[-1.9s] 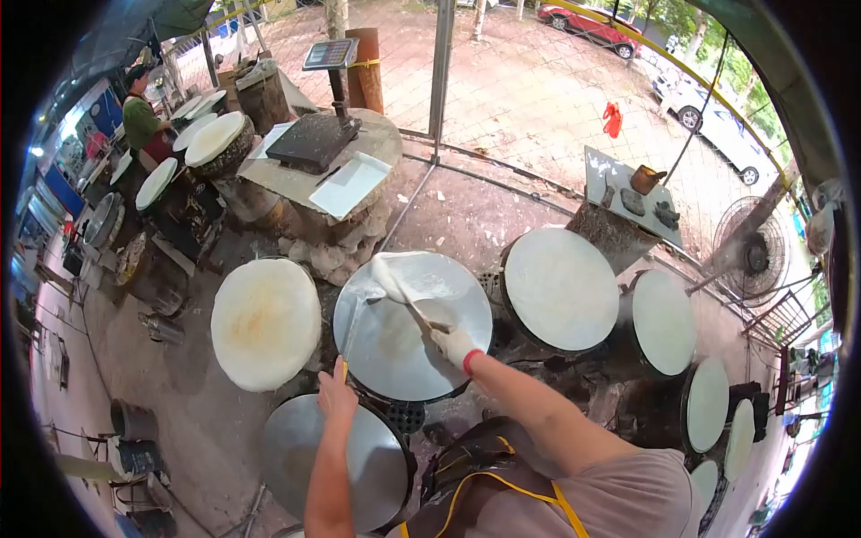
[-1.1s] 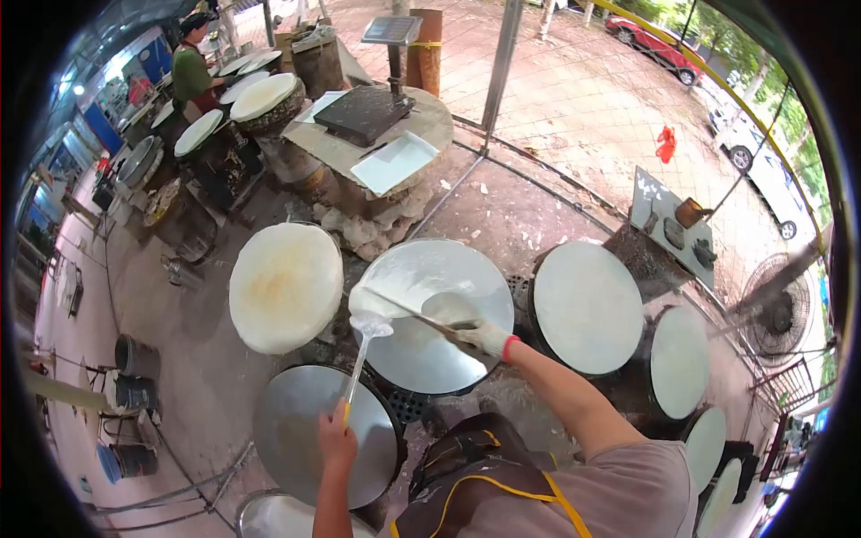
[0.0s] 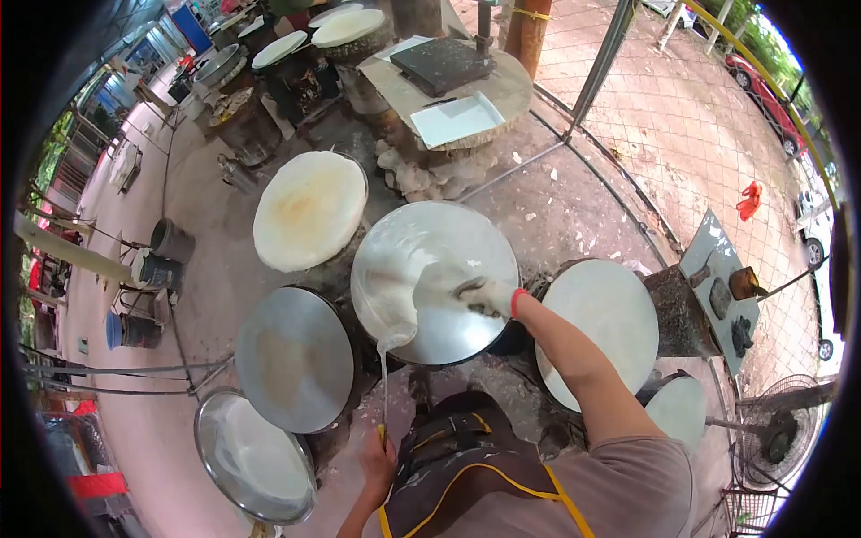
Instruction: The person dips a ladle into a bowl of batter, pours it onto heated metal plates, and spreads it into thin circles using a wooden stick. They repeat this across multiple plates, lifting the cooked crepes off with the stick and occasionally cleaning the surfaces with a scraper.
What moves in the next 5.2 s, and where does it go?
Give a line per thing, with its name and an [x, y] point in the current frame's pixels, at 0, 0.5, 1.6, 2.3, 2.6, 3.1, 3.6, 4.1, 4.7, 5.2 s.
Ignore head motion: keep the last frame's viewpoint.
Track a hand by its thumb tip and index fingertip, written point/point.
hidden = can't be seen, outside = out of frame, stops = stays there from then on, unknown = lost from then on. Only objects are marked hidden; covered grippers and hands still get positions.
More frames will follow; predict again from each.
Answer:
long-handled metal ladle: [385, 381] [388, 384] [238, 443] [284, 460] [329, 465] [352, 455] [354, 436] [395, 437] [398, 380] [383, 396]
flat wooden spreading stick: [460, 292] [471, 317] [396, 381] [453, 387] [479, 383] [507, 328] [482, 346] [484, 337] [470, 384] [493, 357]
left hand: [388, 441]/[379, 428] [390, 442]/[379, 427] [258, 476]/[258, 466] [293, 487]/[299, 479] [342, 500]/[347, 489] [359, 489]/[363, 478] [357, 472]/[361, 463] [397, 471]/[401, 463] [420, 409]/[414, 409] [391, 428]/[395, 425]
right hand: [465, 300]/[459, 300] [477, 321]/[471, 318] [388, 391]/[393, 386] [448, 409]/[453, 404] [480, 403]/[485, 395] [509, 344]/[515, 336] [483, 362]/[487, 349] [491, 346]/[494, 336] [473, 392]/[468, 386] [489, 362]/[490, 350]

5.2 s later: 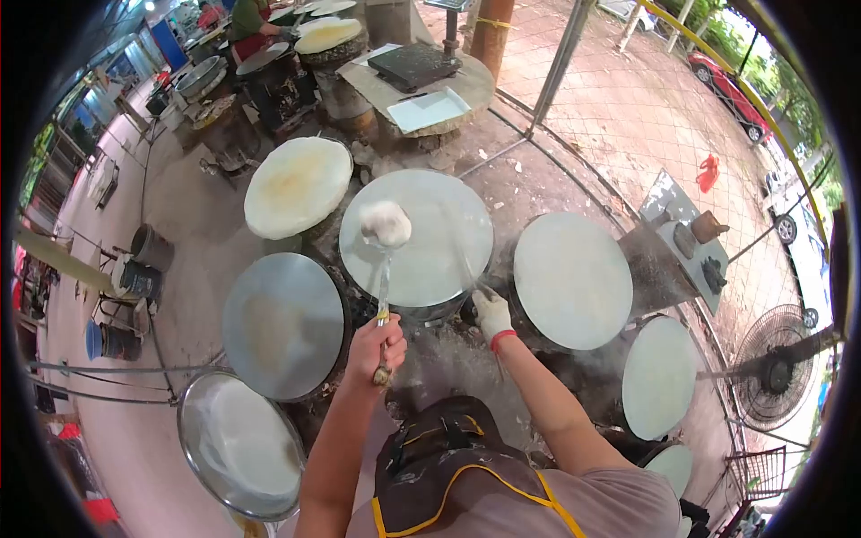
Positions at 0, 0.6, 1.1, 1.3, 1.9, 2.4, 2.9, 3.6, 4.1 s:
long-handled metal ladle: [383, 289] [252, 331] [260, 309] [244, 311] [229, 323] [217, 343] [217, 390] [223, 439] [253, 478]
flat wooden spreading stick: [478, 289] [383, 319] [318, 327] [324, 323] [282, 316] [269, 318] [264, 331] [277, 327] [286, 293]
left hand: [392, 324]/[395, 323] [287, 384]/[283, 377] [266, 350]/[258, 339] [246, 351]/[240, 338] [230, 369]/[221, 344] [211, 390]/[207, 367] [219, 435]/[210, 415] [247, 455]/[243, 449] [274, 488]/[270, 484]
right hand: [475, 293]/[475, 284] [392, 335]/[389, 320] [324, 351]/[333, 339] [327, 344]/[335, 336] [286, 331]/[289, 328] [279, 335]/[283, 328] [283, 338]/[285, 333] [284, 332]/[280, 331] [285, 298]/[294, 301]

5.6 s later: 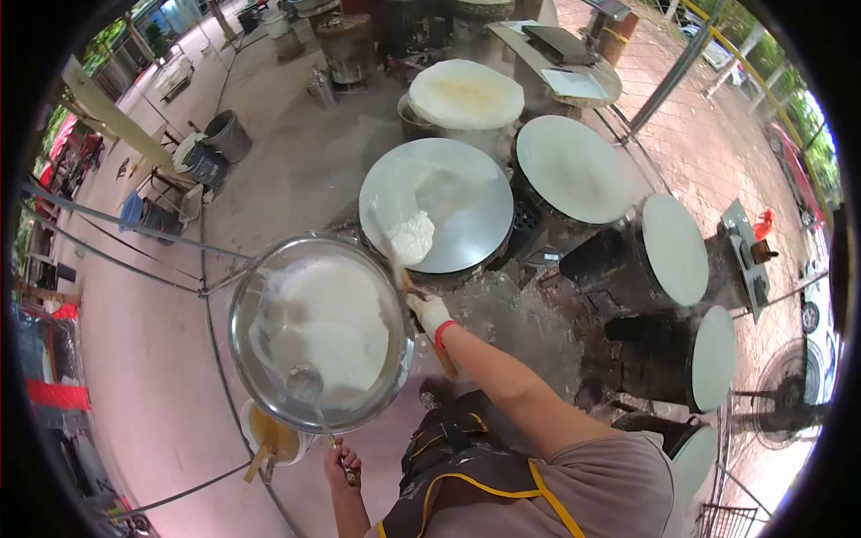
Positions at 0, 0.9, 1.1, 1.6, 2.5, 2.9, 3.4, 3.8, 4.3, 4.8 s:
long-handled metal ladle: [324, 424] [346, 412] [374, 405] [450, 367] [420, 366] [400, 360] [424, 350] [448, 330] [444, 331] [456, 274]
flat wooden spreading stick: [410, 296] [438, 301] [482, 288] [514, 264] [507, 207] [516, 223] [502, 216] [508, 189] [504, 216] [499, 267]
left hand: [336, 448]/[340, 440] [356, 439]/[361, 428] [382, 431]/[389, 420] [459, 395]/[462, 382] [432, 396]/[433, 384] [408, 388]/[411, 377] [428, 371]/[429, 360] [459, 363]/[458, 352] [456, 352]/[458, 354] [474, 282]/[475, 289]
right hand: [411, 301]/[410, 301] [438, 314]/[439, 309] [485, 302]/[484, 300] [524, 275]/[521, 274] [515, 214]/[513, 209] [522, 236]/[520, 229] [506, 224]/[507, 223] [516, 194]/[510, 198] [508, 219]/[505, 220] [508, 274]/[508, 283]

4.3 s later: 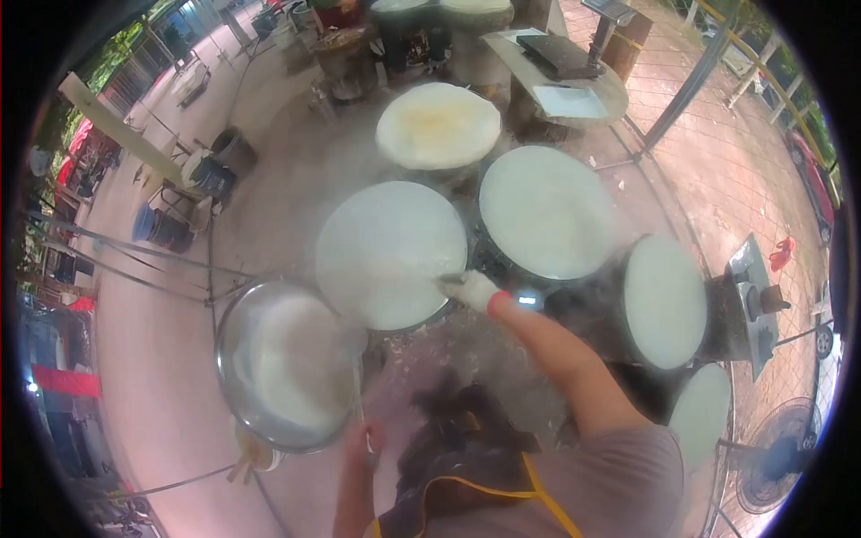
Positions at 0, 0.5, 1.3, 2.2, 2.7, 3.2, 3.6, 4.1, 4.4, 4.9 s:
long-handled metal ladle: [359, 397] [378, 343] [313, 386] [254, 358] [263, 353] [268, 347] [279, 334] [283, 320] [287, 329] [279, 337]
flat wooden spreading stick: [441, 280] [438, 329] [348, 328] [244, 328] [254, 318] [263, 310] [281, 300] [291, 283] [295, 290] [288, 296]
yellow plastic scraper: [253, 445] [253, 445] [253, 445] [247, 427] [234, 441] [220, 421] [242, 351] [315, 296] [354, 377] [271, 294]
left hand: [367, 418]/[370, 419] [394, 352]/[396, 359] [344, 405]/[346, 408] [256, 427]/[247, 440] [239, 446]/[237, 450] [224, 424]/[223, 424] [243, 360]/[244, 358] [305, 310]/[307, 299] [349, 383]/[351, 381] [269, 301]/[271, 299]
right hand: [442, 285]/[446, 282] [445, 337]/[447, 345] [360, 356]/[359, 348] [251, 355]/[254, 356] [259, 348]/[260, 346] [263, 343]/[264, 340] [276, 333]/[279, 330] [280, 325]/[284, 322] [284, 331]/[289, 328] [276, 336]/[279, 333]

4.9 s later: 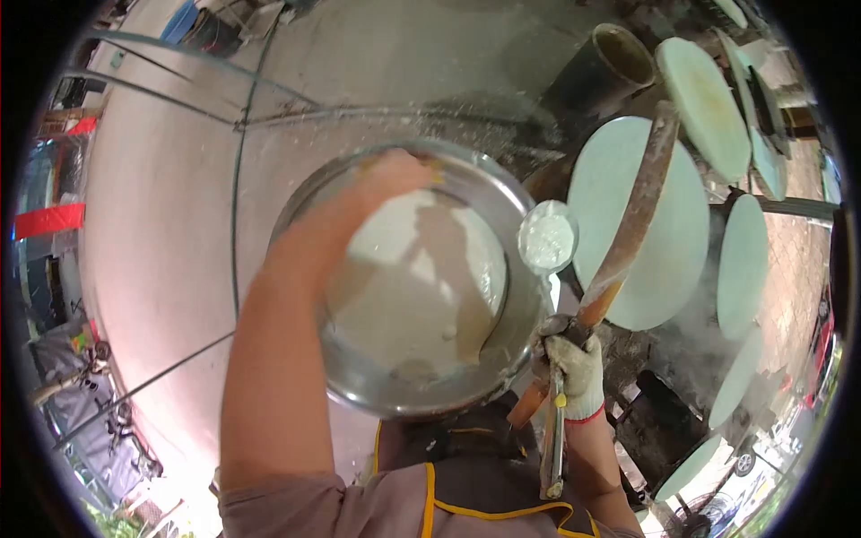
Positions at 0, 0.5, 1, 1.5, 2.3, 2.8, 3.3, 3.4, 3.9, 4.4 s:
long-handled metal ladle: [554, 343] [567, 374] [604, 370] [614, 390] [522, 450] [480, 491] [601, 527] [609, 527] outside [649, 534]
flat wooden spreading stick: [611, 278] [623, 307] [667, 308] [660, 308] [535, 394] [504, 460] [639, 509] [644, 512] outside outside
yellow plastic scraper: [420, 171] [386, 391] [525, 290] [384, 278] [284, 395] [288, 358] [288, 358] hidden hidden hidden
left hand: [422, 186]/[419, 180] [383, 381]/[381, 377] [515, 282]/[519, 276] [367, 279]/[383, 267] [266, 407]/[266, 397] [299, 409]/[319, 408] [564, 535]/[565, 534] outside outside [649, 533]/[645, 537]
right hand: [547, 338]/[544, 326] [563, 379]/[555, 363] [601, 382]/[596, 366] [607, 383]/[597, 364] [502, 443]/[497, 425] [465, 483]/[463, 468] [607, 528]/[610, 515] [619, 529]/[622, 514] outside outside

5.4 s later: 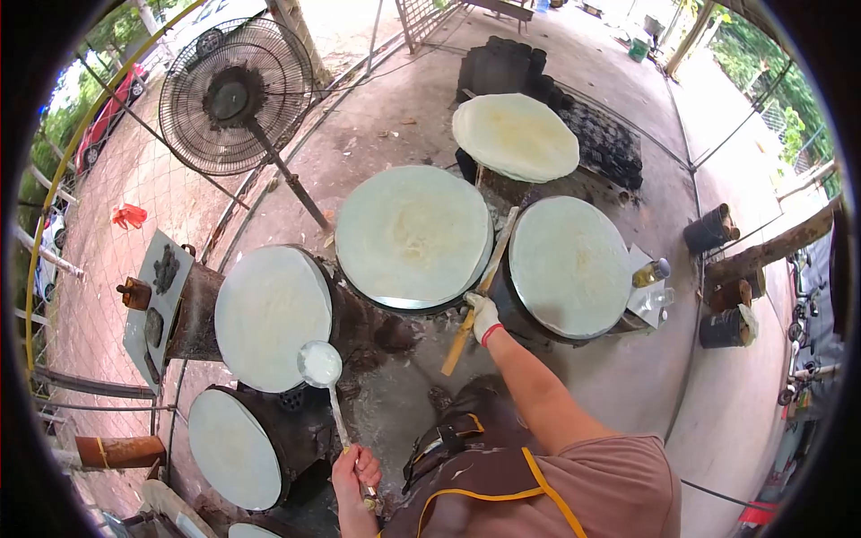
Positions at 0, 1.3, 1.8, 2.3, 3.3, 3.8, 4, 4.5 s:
long-handled metal ladle: [339, 422] [357, 394] [430, 365] [433, 363] [411, 363] [416, 365] [428, 379] [454, 519]
flat wooden spreading stick: [483, 289] [518, 247] [626, 312] [619, 312] [642, 127] [531, 142] [525, 165] [451, 300]
thin round crepe: [413, 234] [449, 246] [588, 268] [581, 266] [606, 178] [556, 101] [548, 116] [540, 164]
thin round crepe: [569, 266] [569, 266] [563, 267] [558, 268] [577, 189] [526, 119] [521, 136] hidden
left hand: [349, 447]/[357, 453] [363, 418]/[363, 433] [423, 381]/[434, 389] [428, 384]/[439, 392] [415, 388]/[422, 394] [427, 391]/[433, 403] [448, 405]/[452, 418] [487, 519]/[491, 512]
right hand: [468, 294]/[466, 293] [507, 249]/[509, 253] [624, 297]/[626, 300] [613, 296]/[612, 298] [622, 121]/[622, 122] [542, 141]/[542, 141] [535, 162]/[532, 162] [470, 296]/[451, 278]

